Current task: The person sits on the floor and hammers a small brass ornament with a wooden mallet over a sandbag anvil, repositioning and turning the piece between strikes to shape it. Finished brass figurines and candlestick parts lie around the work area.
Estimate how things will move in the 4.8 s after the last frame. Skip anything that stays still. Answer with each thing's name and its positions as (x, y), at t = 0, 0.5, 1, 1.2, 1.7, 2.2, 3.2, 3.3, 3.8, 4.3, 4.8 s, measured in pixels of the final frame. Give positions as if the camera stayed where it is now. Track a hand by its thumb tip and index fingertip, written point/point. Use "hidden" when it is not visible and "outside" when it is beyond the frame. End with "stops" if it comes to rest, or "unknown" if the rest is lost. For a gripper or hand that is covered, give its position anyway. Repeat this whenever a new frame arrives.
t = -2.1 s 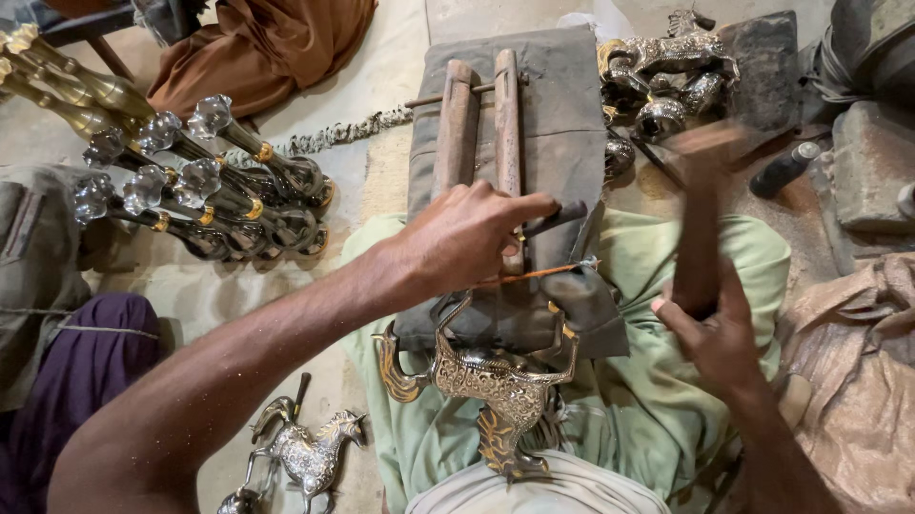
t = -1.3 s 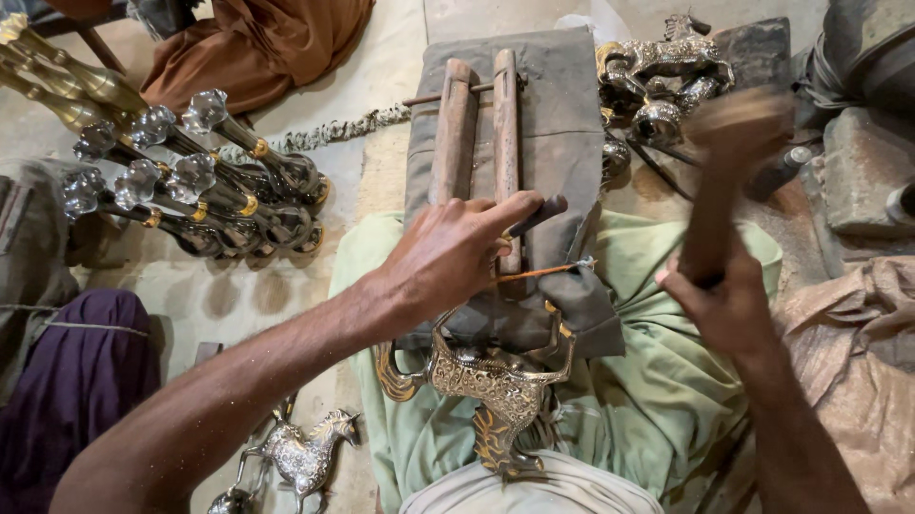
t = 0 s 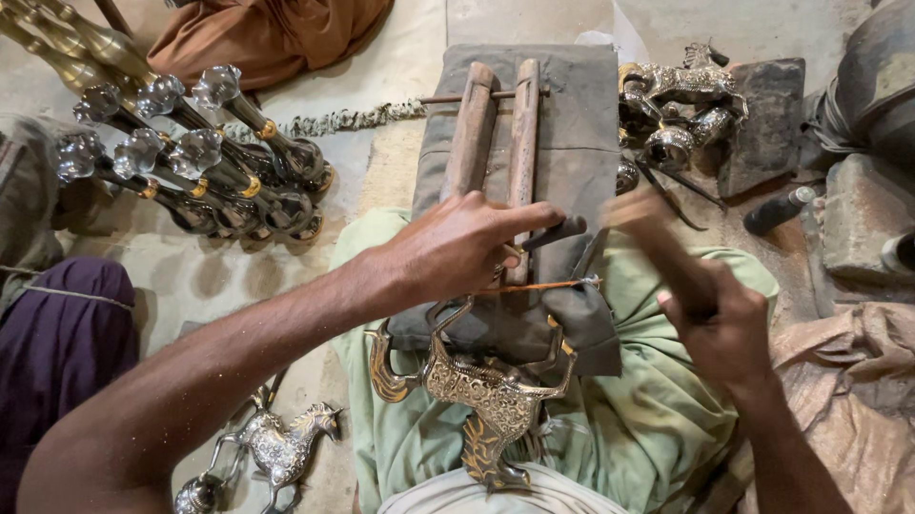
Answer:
wooden mallet stick: (669, 264) (617, 227) (579, 237) (564, 230) (555, 225) (533, 199) (442, 242) (386, 266) (396, 274) (383, 258) (230, 301)
small dark metal chisel: (543, 238) (473, 192) (426, 198) (412, 198) (352, 243) (271, 213) (197, 238) (183, 243) (155, 251) (94, 258) outside
left hand: (504, 252)/(560, 215) (442, 217)/(491, 170) (391, 212)/(440, 178) (376, 217)/(415, 182) (323, 266)/(353, 219) (250, 244)/(272, 187) (173, 259)/(202, 216) (164, 264)/(189, 223) (138, 264)/(162, 228) (86, 270)/(89, 234) outside
right hand: (662, 297)/(685, 272) (599, 278)/(628, 259) (568, 266)/(592, 249) (561, 265)/(581, 254) (499, 265)/(528, 253) (472, 253)/(493, 242) (380, 283)/(406, 286) (372, 286)/(394, 292) (364, 302)/(388, 291) (314, 285)/(340, 286) (224, 331)/(237, 315)

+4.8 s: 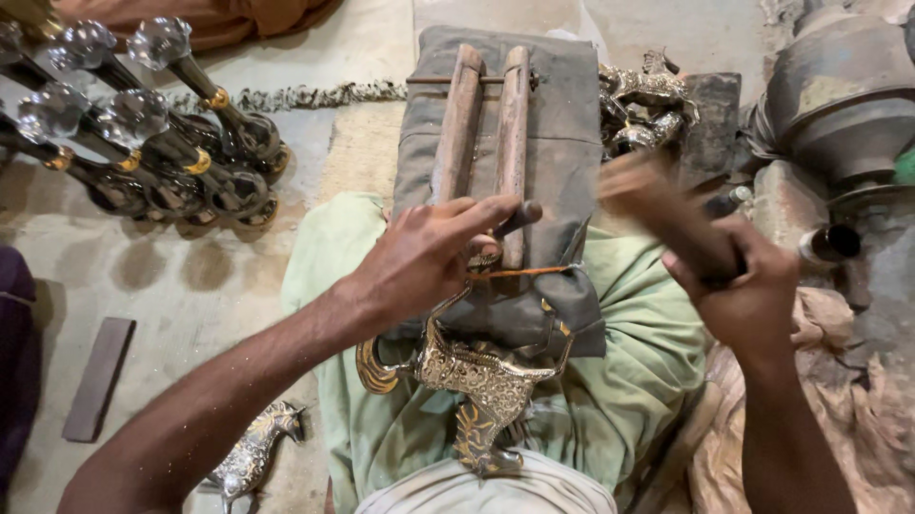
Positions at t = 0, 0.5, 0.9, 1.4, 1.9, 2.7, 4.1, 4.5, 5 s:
wooden mallet stick: (683, 231) (580, 265) (503, 273) (498, 276) (507, 267) (444, 257) (195, 317) (177, 314) (192, 274)
small dark metal chisel: (510, 224) (380, 267) (344, 262) (312, 258) (296, 260) (255, 257) (30, 315) (4, 309) (15, 267)
left hand: (456, 245)/(526, 205) (355, 285)/(388, 250) (299, 275)/(351, 243) (291, 271)/(321, 240) (280, 272)/(309, 243) (240, 266)/(265, 250) (36, 335)/(17, 301) (12, 327)/outside (15, 293)/(10, 251)
right hand: (669, 257)/(696, 242) (571, 285)/(591, 282) (517, 295)/(533, 287) (472, 284)/(489, 282) (457, 287)/(470, 289) (442, 280)/(461, 273) (186, 339)/(192, 337) (160, 342)/(183, 331) (183, 306)/(193, 304)

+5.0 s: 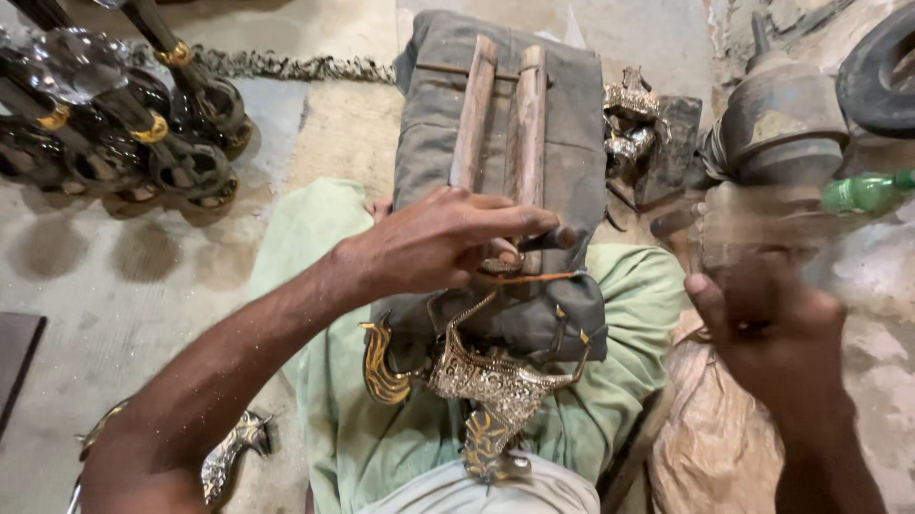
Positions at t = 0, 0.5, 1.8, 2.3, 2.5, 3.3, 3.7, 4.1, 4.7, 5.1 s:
wooden mallet stick: (758, 257) (662, 267) (715, 219) (736, 139) (692, 190) (623, 204) (650, 172) (660, 188) (642, 215) (628, 243)
small dark metal chisel: (539, 241) (511, 240) (241, 287) (209, 328) (222, 345) (138, 316) (138, 305) (138, 300) (149, 292) outside
left hand: (508, 273)/(559, 222) (486, 256)/(544, 238) (215, 315)/(232, 260) (187, 348)/(184, 309) (203, 364)/(198, 329) (127, 335)/(121, 306) (140, 334)/(115, 285) (132, 333)/(123, 287) (126, 316)/(128, 261) (43, 259)/outside
right hand: (706, 292)/(730, 290) (665, 303)/(697, 285) (514, 289)/(515, 256) (480, 326)/(512, 296) (490, 341)/(476, 320) (472, 285)/(472, 245) (422, 308)/(355, 203) (509, 287)/(470, 189) (452, 290)/(393, 200) (517, 369)/(559, 330)

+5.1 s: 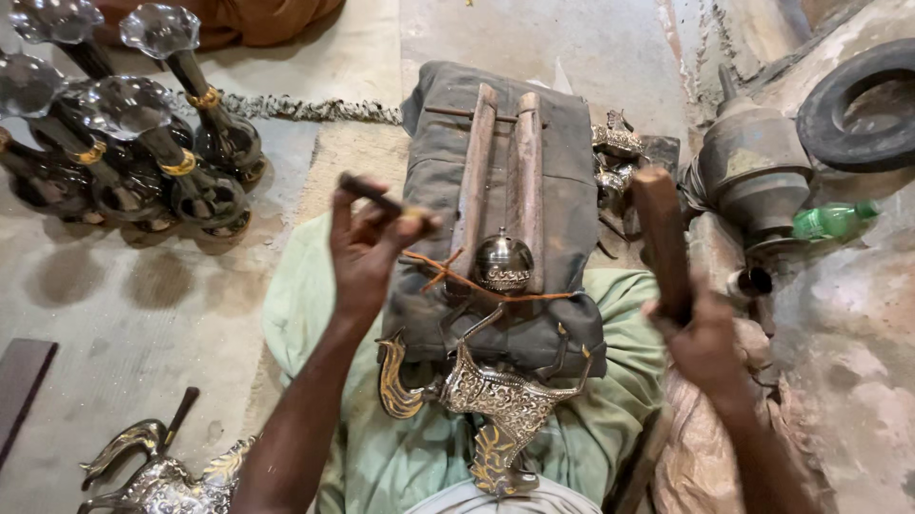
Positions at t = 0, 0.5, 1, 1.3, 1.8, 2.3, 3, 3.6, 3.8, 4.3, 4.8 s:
wooden mallet stick: (665, 250) (591, 361) (591, 361) (591, 361) (591, 361) (591, 361) (591, 361) (591, 361) (591, 361) (627, 356) (610, 358)
small dark metal chisel: (386, 203) (364, 301) (324, 306) (368, 221) (627, 305) (612, 416) (502, 322) (467, 338) (496, 319) (607, 342) (601, 351)
engraved brass horse figurine on ball: (496, 395) (499, 394) (475, 413) (447, 408) (488, 428) (525, 459) (504, 451) stops
orange cord: (489, 294) (489, 294) (489, 294) (489, 294) (489, 294) (489, 294) (518, 354) (499, 353) (511, 349) stops
left hand: (409, 221)/(386, 185) (380, 308)/(355, 285) (334, 321)/(310, 284) (394, 249)/(369, 209) (652, 353)/(624, 289) (645, 442)/(605, 397) (527, 360)/(525, 325) (483, 358)/(476, 330) (512, 340)/(502, 312) (572, 357)/(618, 327) (581, 366)/(609, 336)
right hand: (642, 307)/(667, 282) (552, 449)/(551, 445) outside outside outside outside (593, 380)/(576, 361) (584, 362)/(583, 348) (631, 354)/(641, 336) (653, 384)/(663, 365) (700, 372)/(706, 370)

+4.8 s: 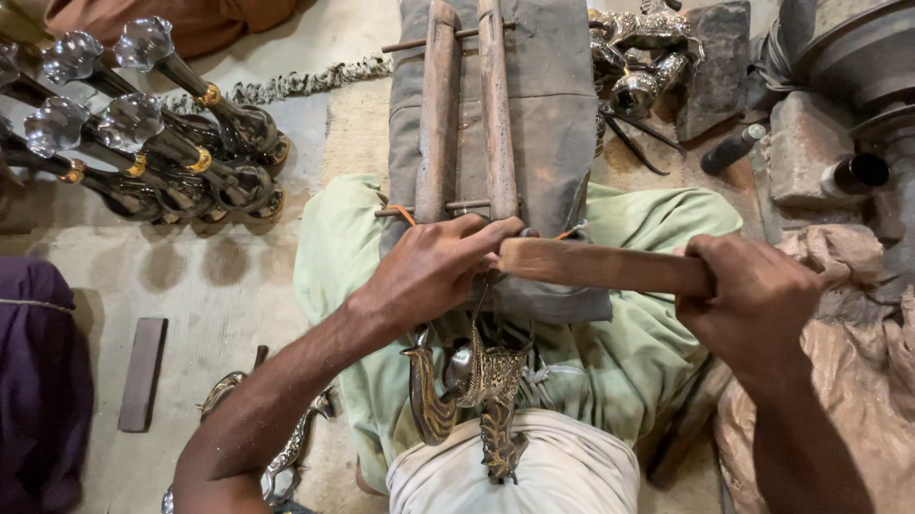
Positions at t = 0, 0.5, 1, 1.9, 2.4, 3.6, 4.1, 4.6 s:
wooden mallet stick: (643, 271) (708, 240) (660, 231) (723, 190) (651, 224) (680, 218) (645, 210) (635, 203)
small dark metal chisel: (512, 243) (501, 247) (491, 243) (468, 252) (446, 250) hidden hidden hidden
left hand: (492, 264)/(518, 221) (473, 266)/(497, 231) (453, 261)/(490, 221) (428, 275)/(462, 234) (424, 273)/(450, 235) (416, 273)/(426, 253) (402, 279)/(418, 249) (411, 276)/(415, 260)
right hand: (685, 260)/(692, 257) (679, 250)/(692, 229) (679, 246)/(686, 223) (653, 250)/(675, 218) (673, 235)/(675, 209) (665, 247)/(659, 212) (638, 232)/(636, 221) (611, 251)/(601, 219)

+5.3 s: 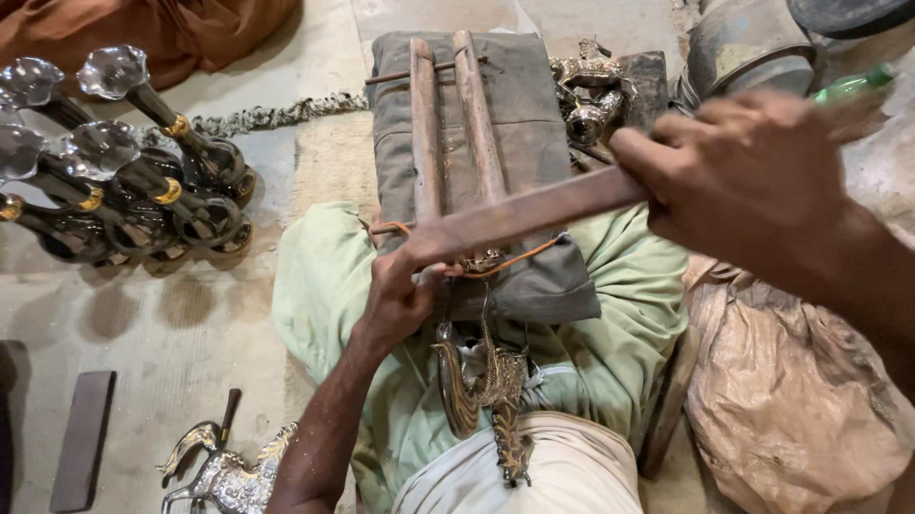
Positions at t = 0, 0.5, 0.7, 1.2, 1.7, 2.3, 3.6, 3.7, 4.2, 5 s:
wooden mallet stick: (622, 186) (616, 181) (616, 177) (620, 168) (604, 180) (613, 178) (654, 161) (654, 179) (638, 183) (625, 172)
left hand: (429, 269)/(442, 247) (425, 272)/(433, 253) (432, 266)/(441, 252) (422, 275)/(440, 253) (417, 275)/(441, 264) (460, 259)/(499, 215) (461, 257)/(497, 215) (462, 259)/(488, 226) (449, 264)/(486, 226) (434, 265)/(470, 229)
right hand: (655, 170)/(658, 157) (626, 177)/(631, 160) (639, 168)/(626, 145) (626, 158)/(619, 136) (617, 160)/(616, 152) (628, 188)/(635, 146) (663, 179)/(679, 131) (672, 178)/(659, 143) (663, 179)/(657, 142) (629, 168)/(618, 140)

